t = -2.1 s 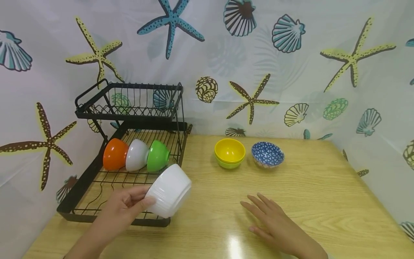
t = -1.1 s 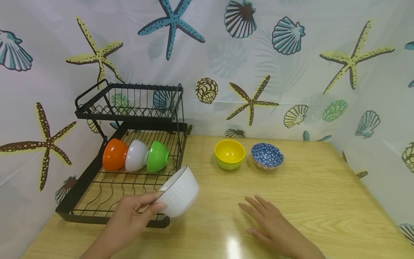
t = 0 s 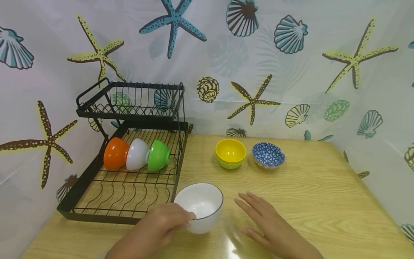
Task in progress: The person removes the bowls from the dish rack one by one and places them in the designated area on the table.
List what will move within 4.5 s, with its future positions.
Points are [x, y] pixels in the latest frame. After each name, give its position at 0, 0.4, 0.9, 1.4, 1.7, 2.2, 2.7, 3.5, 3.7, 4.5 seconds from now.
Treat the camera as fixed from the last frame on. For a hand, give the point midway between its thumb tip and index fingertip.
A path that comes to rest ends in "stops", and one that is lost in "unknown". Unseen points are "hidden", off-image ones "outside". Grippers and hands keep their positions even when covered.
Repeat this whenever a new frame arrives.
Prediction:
white ribbed bowl with dark rim: [199, 206] [208, 214] [216, 223] [223, 225] [224, 223] [224, 219] [227, 212] [232, 188] stops
left hand: [192, 218] [204, 227] [218, 245] [221, 249] [222, 250] [222, 247] [221, 230] [212, 213] stops
right hand: [239, 210] [238, 211] [229, 226] [232, 241] [234, 244] [233, 243] [236, 231] [241, 200] [239, 198] [238, 197]

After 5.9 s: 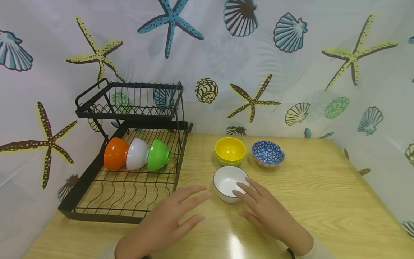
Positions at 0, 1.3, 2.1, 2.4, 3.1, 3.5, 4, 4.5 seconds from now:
left hand: [210, 200] [161, 146] [158, 150] [159, 155] stops
right hand: [236, 199] [243, 206] stops

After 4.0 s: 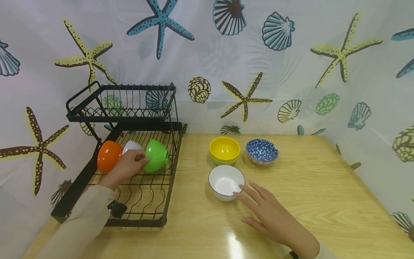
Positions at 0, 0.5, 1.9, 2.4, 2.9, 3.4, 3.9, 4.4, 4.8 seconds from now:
bright green bowl: [156, 156] [156, 155] [157, 159] [160, 161] [168, 167] [181, 176] [188, 184] [200, 194] [207, 201]
left hand: [155, 158] [155, 157] [155, 162] [157, 166] [163, 175] [172, 183] [180, 191] [190, 202] [196, 208]

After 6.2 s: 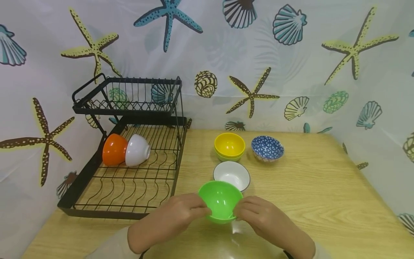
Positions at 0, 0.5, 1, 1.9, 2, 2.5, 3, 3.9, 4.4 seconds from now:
bright green bowl: [221, 201] [224, 199] [236, 191] [278, 173] [279, 174] [276, 175] stops
left hand: [207, 208] [213, 210] [209, 195] [201, 194] [200, 194] [199, 195] [200, 195] [199, 196] [192, 178]
right hand: [236, 212] [240, 210] [251, 205] [282, 186] [281, 186] [277, 189] [274, 192] [270, 190] [261, 189]

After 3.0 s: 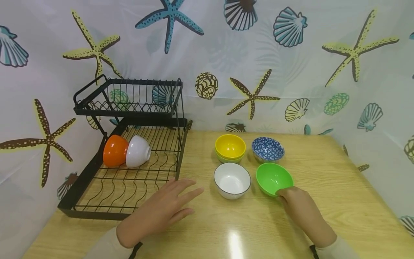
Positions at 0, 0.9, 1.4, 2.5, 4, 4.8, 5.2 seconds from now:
left hand: [201, 197] [200, 197] [193, 179] [135, 141] [137, 152] [140, 151] [143, 150]
right hand: [275, 194] [271, 192] [262, 191] [260, 192] [258, 195] stops

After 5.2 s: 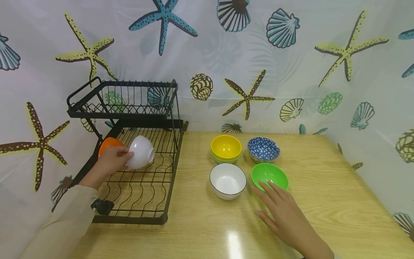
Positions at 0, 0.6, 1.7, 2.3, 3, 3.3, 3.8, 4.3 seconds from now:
plain white bowl: [140, 153] [143, 152] [159, 160] [182, 174] [207, 191] [214, 196] [218, 199] [222, 198]
left hand: [139, 152] [141, 152] [153, 161] [170, 175] [195, 198] [201, 204] [206, 206] [209, 205]
right hand: [253, 196] [252, 197] [250, 197] [249, 198] [245, 198] [242, 201] [238, 207] [236, 211]

